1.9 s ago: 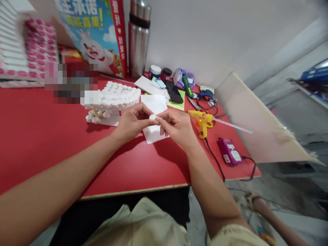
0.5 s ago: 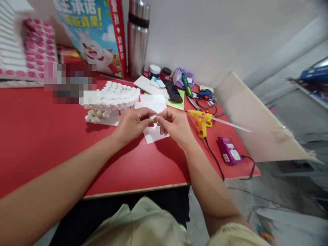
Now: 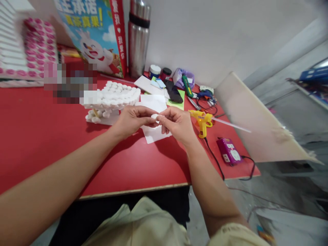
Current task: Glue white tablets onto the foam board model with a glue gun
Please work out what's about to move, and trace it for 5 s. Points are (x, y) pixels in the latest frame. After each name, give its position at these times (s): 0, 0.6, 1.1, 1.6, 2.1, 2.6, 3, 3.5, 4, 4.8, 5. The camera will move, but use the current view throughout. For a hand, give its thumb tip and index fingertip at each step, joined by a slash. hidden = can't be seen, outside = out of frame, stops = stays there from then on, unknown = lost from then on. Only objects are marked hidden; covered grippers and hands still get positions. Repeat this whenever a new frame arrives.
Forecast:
left hand: (160, 120)/(158, 116) (157, 117)/(160, 113) (157, 118)/(160, 114) (160, 117)/(160, 115) (160, 117)/(158, 115) (160, 116)/(158, 115) (160, 117)/(157, 117) (159, 117)/(157, 115) (159, 116)/(157, 117) (158, 122)/(156, 123) (159, 123)/(157, 123)
right hand: (156, 117)/(160, 119) (163, 106)/(161, 112) (159, 115)/(162, 116) (159, 116)/(161, 119) (158, 115)/(160, 118) (157, 115)/(159, 112) (157, 115)/(160, 114) (161, 107)/(163, 118) (159, 113)/(162, 117) (161, 120)/(160, 121) (165, 123)/(161, 124)

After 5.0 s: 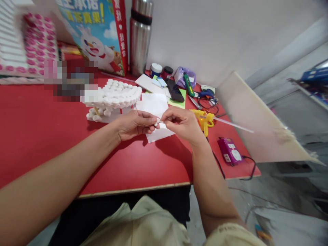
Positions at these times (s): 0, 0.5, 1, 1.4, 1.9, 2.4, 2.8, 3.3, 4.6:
small white paper-wrapped tablet: (158, 122) (159, 116) (156, 117) (158, 118) (161, 119) (161, 118) (160, 119) (159, 117) (157, 115)
left hand: (161, 122)/(159, 122) (164, 119)/(160, 116) (161, 120)/(162, 119) (164, 119)/(161, 118) (163, 119)/(161, 119) (162, 121)/(162, 117) (162, 121)/(164, 119) (164, 119)/(163, 117) (164, 117)/(161, 113)
right hand: (167, 122)/(163, 123) (162, 108)/(166, 115) (158, 113)/(163, 121) (159, 115)/(163, 117) (165, 118)/(164, 116) (170, 102)/(167, 112) (163, 114)/(167, 119) (160, 116)/(164, 117) (161, 116)/(161, 118)

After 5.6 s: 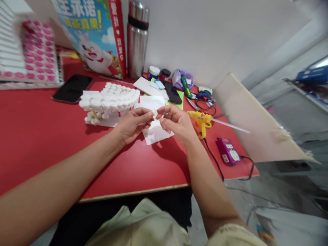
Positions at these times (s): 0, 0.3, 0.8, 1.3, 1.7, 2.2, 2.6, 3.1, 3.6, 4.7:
small white paper-wrapped tablet: (155, 114) (156, 116) (154, 119) (157, 118) (157, 118) (159, 120) (157, 116) stops
yellow glue gun: (201, 120) (201, 120) (201, 120) (201, 120) (201, 120) (201, 120) (201, 114) (186, 122) stops
left hand: (157, 114)/(152, 115) (159, 117)/(154, 118) (160, 124)/(155, 122) (160, 123)/(158, 121) (161, 120)/(155, 118) (161, 120)/(153, 118) (159, 116)/(153, 116) (160, 117)/(153, 115) (160, 119)/(154, 117) (157, 116)/(152, 115)
right hand: (159, 119)/(159, 112) (157, 119)/(158, 116) (156, 119)/(159, 120) (156, 118)/(161, 117) (183, 136)/(190, 141) (194, 125)/(197, 129) (192, 117)/(188, 120) (180, 127)/(177, 136) (177, 128)/(177, 139) (178, 128)/(180, 141)

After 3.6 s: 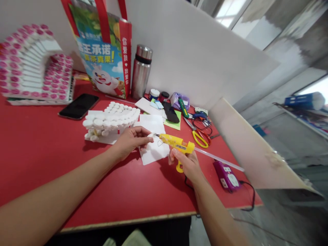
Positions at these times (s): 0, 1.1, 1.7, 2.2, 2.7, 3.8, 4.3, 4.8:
yellow glue gun: (178, 145) (179, 146) (192, 144) (200, 145) stops
left hand: (157, 139)/(151, 137) (154, 137)/(149, 135) (152, 134)/(148, 132) (154, 137)/(149, 135) (154, 137)/(150, 135) (157, 144)/(155, 141) stops
right hand: (172, 149)/(172, 160) (173, 149)/(175, 162) (185, 146)/(184, 152) (194, 146)/(194, 150) (197, 160)/(206, 153) (162, 136)/(159, 138) (161, 139)/(157, 139) (161, 140)/(155, 139)

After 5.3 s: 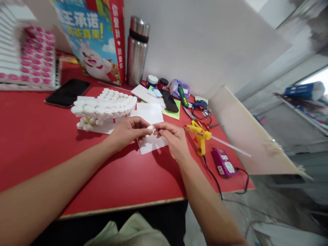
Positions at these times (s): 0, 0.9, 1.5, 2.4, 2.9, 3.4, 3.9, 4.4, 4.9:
right hand: (159, 131)/(153, 127) (161, 132)/(154, 127) (159, 133)/(153, 126) (160, 131)/(158, 122) (161, 132)/(157, 123) (162, 134)/(157, 124) (163, 128)/(157, 120) (161, 132)/(150, 123) (160, 129)/(153, 124)

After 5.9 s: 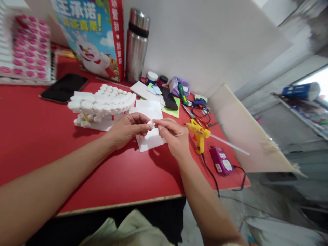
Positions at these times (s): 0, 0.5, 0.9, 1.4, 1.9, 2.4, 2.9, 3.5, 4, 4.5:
left hand: (153, 127)/(149, 124) (153, 126)/(149, 123) (153, 128)/(149, 123) (154, 131)/(151, 127) (155, 132)/(148, 127) (153, 129)/(146, 125) (156, 131)/(151, 128) (156, 133)/(152, 129) (156, 134)/(151, 130) (154, 127)/(152, 124)
right hand: (159, 126)/(153, 122) (159, 127)/(152, 125) (160, 126)/(156, 123) (156, 127)/(157, 128) (156, 129)/(156, 131) (158, 126)/(159, 129) (158, 126)/(161, 131) (157, 126)/(160, 132) (157, 129)/(160, 136) (165, 124)/(159, 119)

